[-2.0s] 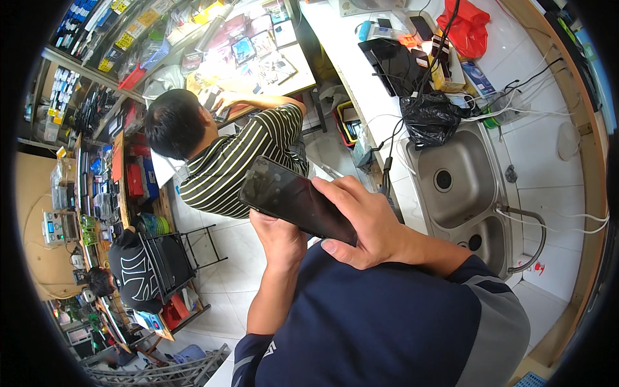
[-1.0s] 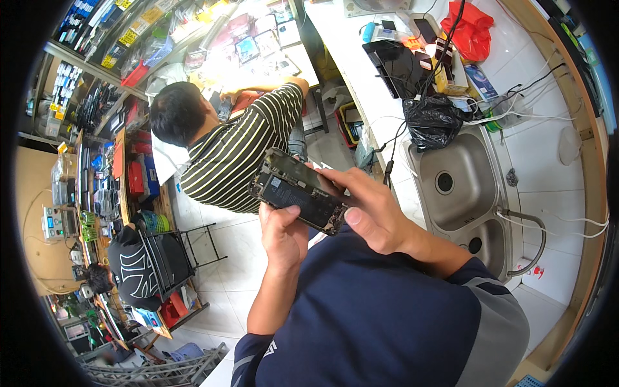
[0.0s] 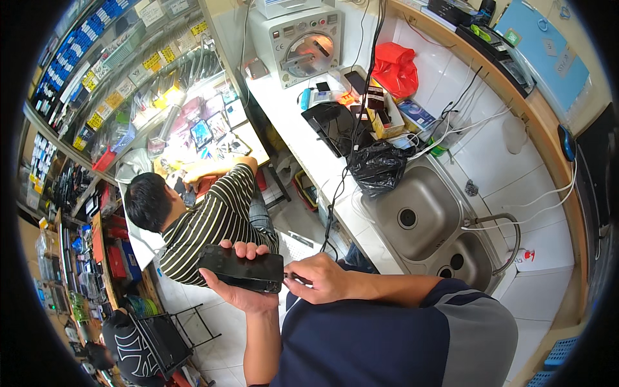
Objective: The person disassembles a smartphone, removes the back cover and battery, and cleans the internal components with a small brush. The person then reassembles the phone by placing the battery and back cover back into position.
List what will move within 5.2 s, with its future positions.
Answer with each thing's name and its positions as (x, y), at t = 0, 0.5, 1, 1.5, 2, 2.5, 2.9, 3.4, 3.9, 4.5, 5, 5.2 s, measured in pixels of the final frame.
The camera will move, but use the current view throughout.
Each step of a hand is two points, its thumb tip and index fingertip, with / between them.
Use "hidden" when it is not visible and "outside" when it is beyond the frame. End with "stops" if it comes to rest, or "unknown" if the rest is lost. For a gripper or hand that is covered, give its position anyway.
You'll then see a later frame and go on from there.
opened smartphone body: (242, 280) (240, 281) (240, 273) (242, 275) (253, 277) (246, 294) (234, 315) (212, 331) (188, 357) (155, 386) (131, 355) (109, 321)
black phone screen panel: (241, 263) (244, 264) (268, 254) (254, 241) (265, 234) (256, 250) (236, 274) (220, 295) (196, 322) (153, 360) (153, 350) (130, 318)
black charging cable: (330, 217) (332, 199) (325, 196) (325, 196) (325, 196) (325, 196) (325, 196) (325, 196) (325, 196) (325, 196) (325, 196) hidden
left hand: (195, 270)/(225, 247) (198, 264)/(231, 238) (200, 269)/(233, 236) (206, 272)/(228, 235) (229, 268)/(251, 242) (228, 284)/(251, 257) (219, 309)/(236, 280) (213, 329)/(224, 301) (193, 353)/(200, 328) (158, 376)/(160, 361) (135, 348)/(141, 334) (116, 317)/(122, 307)
right hand: (286, 283)/(287, 275) (335, 253)/(336, 242) (283, 272)/(270, 250) (288, 248)/(274, 232) (286, 277)/(287, 275) (282, 289)/(282, 288) (261, 301)/(260, 300) (246, 319)/(246, 315) (218, 346)/(219, 343) (167, 374)/(166, 373) (143, 346)/(142, 344) (123, 317)/(122, 314)

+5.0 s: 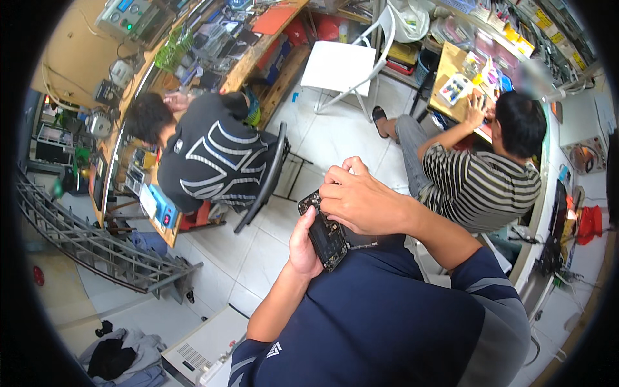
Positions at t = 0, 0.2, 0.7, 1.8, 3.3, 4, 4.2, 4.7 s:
opened smartphone body: (324, 232) (327, 145) (292, 48) (201, 26) (269, 23) stops
black phone screen panel: (360, 239) (362, 164) (325, 50) (234, 21) (267, 28) (271, 19) stops
left hand: (307, 204)/(335, 191) (312, 131)/(336, 128) (279, 54)/(301, 49) (189, 56)/(210, 30) (269, 32)/(272, 35) (268, 18)/(263, 19) (268, 20)/(264, 21) (271, 21)/(269, 22)
right hand: (333, 215)/(337, 212) (333, 144)/(338, 140) (302, 47)/(299, 40) (231, 16)/(230, 24) (262, 26)/(266, 28) (265, 21)/(268, 24) stops

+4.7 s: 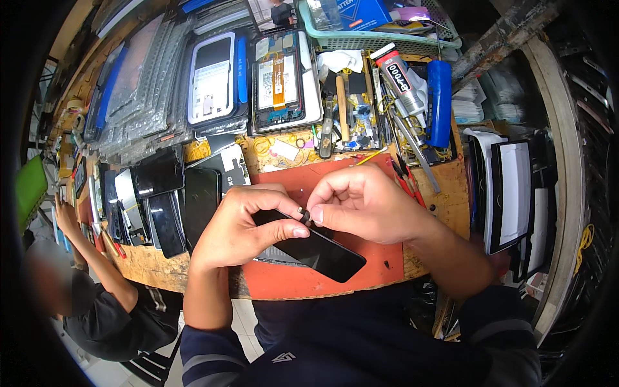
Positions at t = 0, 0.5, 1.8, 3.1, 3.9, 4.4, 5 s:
opened smartphone body: (276, 256) (276, 256) (276, 256) (276, 256) (276, 256) (280, 250) (292, 260)
black phone screen panel: (311, 248) (311, 248) (306, 245) (322, 138) (344, 198) stops
left hand: (306, 234)/(302, 221) (305, 236)/(303, 223) (299, 227)/(302, 221) (136, 159)/(150, 149) (145, 277)/(122, 266) unknown
right hand: (312, 213)/(306, 217) (316, 218)/(310, 221) (315, 217)/(309, 219) (359, 140)/(348, 129) (383, 245)/(360, 215) (310, 258)/(290, 222) (316, 304)/(309, 297)

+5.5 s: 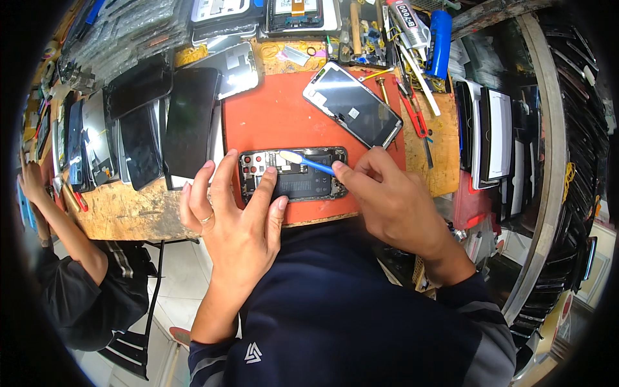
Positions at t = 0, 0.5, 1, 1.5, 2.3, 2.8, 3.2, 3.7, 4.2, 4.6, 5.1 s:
blue toothbrush: (324, 168) (323, 173) (320, 175) (323, 173) (320, 180) (320, 177) (340, 224) (326, 170) (347, 217) (368, 166) (362, 165)
left hand: (273, 199)/(266, 176) (265, 199)/(265, 179) (262, 200)/(264, 181) (262, 200)/(264, 182) (263, 200)/(263, 182) (263, 200)/(262, 183) (278, 195)/(272, 165) (268, 219)/(263, 196) (281, 211)/(275, 176) (296, 207)/(287, 169) (297, 207)/(288, 168)
right hand: (364, 197)/(344, 175) (363, 199)/(342, 176) (356, 202)/(339, 181) (357, 205)/(340, 183) (360, 204)/(339, 180) (363, 205)/(341, 183) (366, 222)/(347, 211) (357, 183)/(345, 167) (372, 215)/(357, 204) (390, 182)/(382, 161) (382, 182)/(375, 162)

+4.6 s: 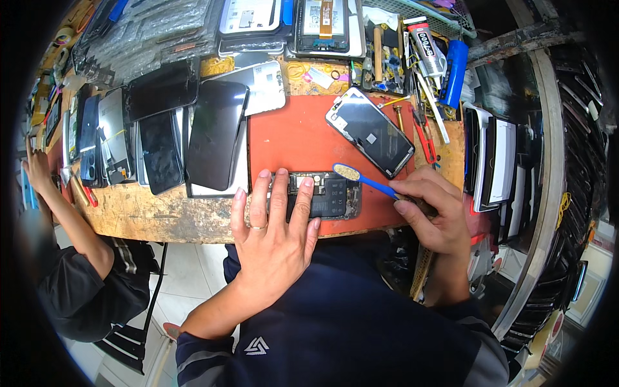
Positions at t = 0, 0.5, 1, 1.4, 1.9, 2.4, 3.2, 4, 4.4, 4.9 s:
blue toothbrush: (380, 188) (375, 187) (373, 187) (371, 187) (364, 185) (368, 166) hidden hidden (196, 91) (377, 162)
left hand: (309, 220)/(304, 185) (310, 221)/(305, 184) (306, 221)/(298, 182) (311, 222)/(300, 182) (317, 222)/(311, 182) (325, 218)/(316, 180) (165, 196)/(167, 198) (168, 194)/(171, 201) (163, 196)/(167, 202) (210, 206)/(210, 209)
right hand: (399, 204)/(394, 184) (392, 203)/(388, 185) (389, 203)/(384, 185) (386, 204)/(381, 185) (380, 202)/(375, 183) (379, 192)/(375, 170) (121, 61)/(120, 51) (108, 63)/(111, 52) (228, 111)/(216, 91) (398, 182)/(389, 164)

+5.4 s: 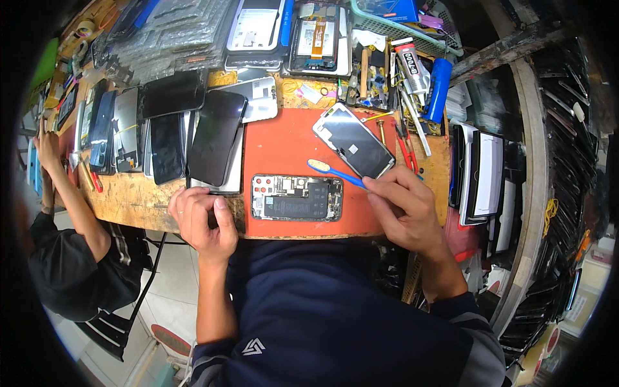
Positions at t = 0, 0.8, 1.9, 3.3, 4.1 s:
blue toothbrush: (352, 179) (331, 205) (317, 195) (327, 197) (325, 207)
right hand: (373, 194)/(367, 181) (355, 219)/(344, 203) (341, 217)/(331, 202) (351, 219)/(342, 206) (349, 222)/(340, 212)

